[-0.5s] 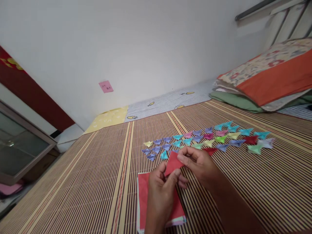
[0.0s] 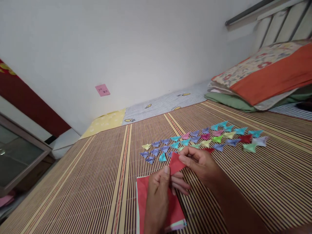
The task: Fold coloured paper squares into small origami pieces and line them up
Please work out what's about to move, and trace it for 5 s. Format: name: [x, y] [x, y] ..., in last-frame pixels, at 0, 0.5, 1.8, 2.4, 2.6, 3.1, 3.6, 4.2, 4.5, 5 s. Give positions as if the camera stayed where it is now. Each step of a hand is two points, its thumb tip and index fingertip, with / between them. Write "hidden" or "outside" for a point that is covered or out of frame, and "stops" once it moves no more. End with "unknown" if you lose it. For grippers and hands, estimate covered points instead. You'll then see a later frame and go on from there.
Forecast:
red folded origami paper: [176, 163] [172, 170] [179, 167] [173, 170] [174, 169] [166, 166] [166, 166] [167, 167] [166, 165] [169, 172]
left hand: [167, 164]/[181, 177] [180, 171]/[178, 170] [176, 174]/[172, 173] [170, 171]/[168, 169] [168, 169]/[170, 168] [167, 165]/[165, 157] [161, 167]/[160, 155] [162, 169]/[163, 155] [158, 163]/[163, 157] [169, 166]/[171, 166]
right hand: [178, 156]/[182, 162] [174, 162]/[177, 168] [175, 153]/[179, 161] [170, 156]/[172, 164] [172, 156]/[174, 163] [167, 154]/[172, 159] [169, 162]/[164, 161] [169, 158]/[168, 157] [170, 156]/[169, 157] [167, 162]/[166, 167]

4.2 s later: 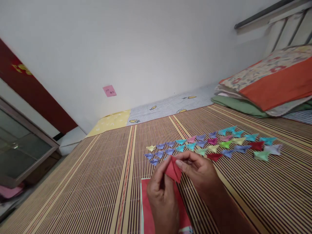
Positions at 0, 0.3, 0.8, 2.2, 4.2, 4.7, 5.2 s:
red folded origami paper: [173, 170] [172, 168] [175, 174] [169, 176] [171, 174] [172, 176] [170, 168]
left hand: [167, 171]/[169, 157] [164, 165]/[168, 158] [175, 168]/[176, 169] [169, 168]/[171, 174] [171, 175]/[170, 169] [177, 178]/[174, 166] [170, 169]/[168, 170]
right hand: [175, 160]/[174, 159] [176, 159]/[175, 159] [173, 165]/[172, 170] [172, 168]/[177, 176] [174, 170]/[175, 174] [174, 178]/[168, 177] [171, 169]/[171, 173]

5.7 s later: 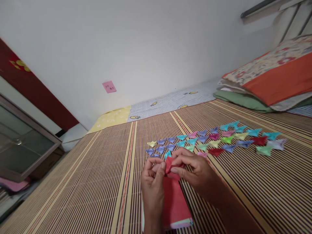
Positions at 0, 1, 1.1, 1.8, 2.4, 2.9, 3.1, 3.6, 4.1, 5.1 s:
red folded origami paper: [169, 166] [178, 169] [178, 169] [179, 170] [172, 171] [175, 172] [179, 169] [179, 169] [174, 172] [175, 170]
left hand: [167, 162]/[163, 165] [174, 165]/[171, 164] [175, 165]/[172, 165] [174, 163]/[175, 162] [165, 161]/[166, 167] [167, 161]/[169, 165] [175, 164]/[174, 173] [175, 164]/[173, 171] [169, 162]/[170, 167] [173, 166]/[170, 170]
right hand: [172, 168]/[172, 173] [174, 161]/[175, 165] [174, 161]/[175, 165] [174, 161]/[174, 156] [173, 164]/[177, 176] [170, 163]/[174, 172] [173, 159]/[177, 168] [173, 158]/[177, 167] [175, 159]/[181, 174] [173, 160]/[176, 168]

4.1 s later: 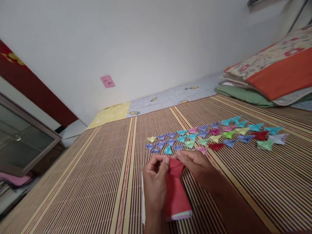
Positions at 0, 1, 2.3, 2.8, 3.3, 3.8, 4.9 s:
red folded origami paper: [175, 166] [175, 165] [163, 161] [167, 161] [167, 159] [167, 162] [169, 163]
left hand: [170, 157]/[170, 162] [173, 160]/[170, 165] [157, 156]/[160, 152] [170, 166]/[169, 152] [165, 156]/[162, 147] [159, 157]/[158, 160] [163, 159]/[165, 162]
right hand: [175, 153]/[182, 168] [173, 155]/[176, 162] [173, 158]/[164, 155] [177, 158]/[170, 159] [177, 160]/[167, 162] [178, 162]/[170, 165] [178, 163]/[169, 166]

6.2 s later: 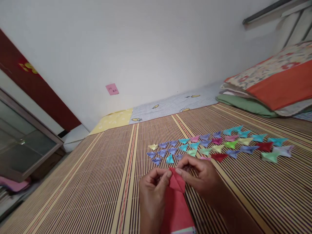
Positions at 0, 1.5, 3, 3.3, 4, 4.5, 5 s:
red folded origami paper: [176, 180] [173, 178] [176, 175] [176, 176] [173, 173] [173, 174] [176, 166]
left hand: [171, 170]/[172, 176] [173, 170]/[173, 176] [177, 172]/[180, 171] [178, 171]/[179, 174] [170, 166]/[172, 173] [170, 167]/[175, 172] [175, 168]/[174, 171]
right hand: [177, 167]/[179, 173] [174, 178]/[177, 185] [177, 172]/[180, 180] [178, 172]/[181, 178] [175, 174]/[177, 182] [177, 173]/[175, 178] [176, 166]/[178, 174]

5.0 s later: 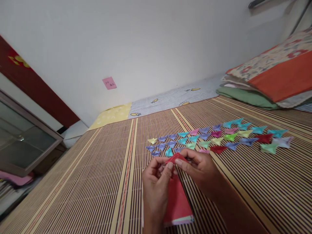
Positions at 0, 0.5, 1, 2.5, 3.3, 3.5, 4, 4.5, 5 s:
left hand: [174, 161]/[172, 164] [167, 158]/[173, 165] [170, 158]/[173, 166] [176, 161]/[178, 168] [169, 159]/[168, 168] [169, 158]/[167, 166] [180, 165]/[178, 171] [178, 164]/[173, 157] [176, 164]/[175, 156]
right hand: [175, 159]/[176, 167] [176, 158]/[175, 164] [175, 159]/[176, 167] [174, 160]/[173, 163] [177, 156]/[179, 170] [175, 161]/[177, 171] [179, 152]/[183, 164] [179, 150]/[178, 159] [178, 151]/[176, 159]

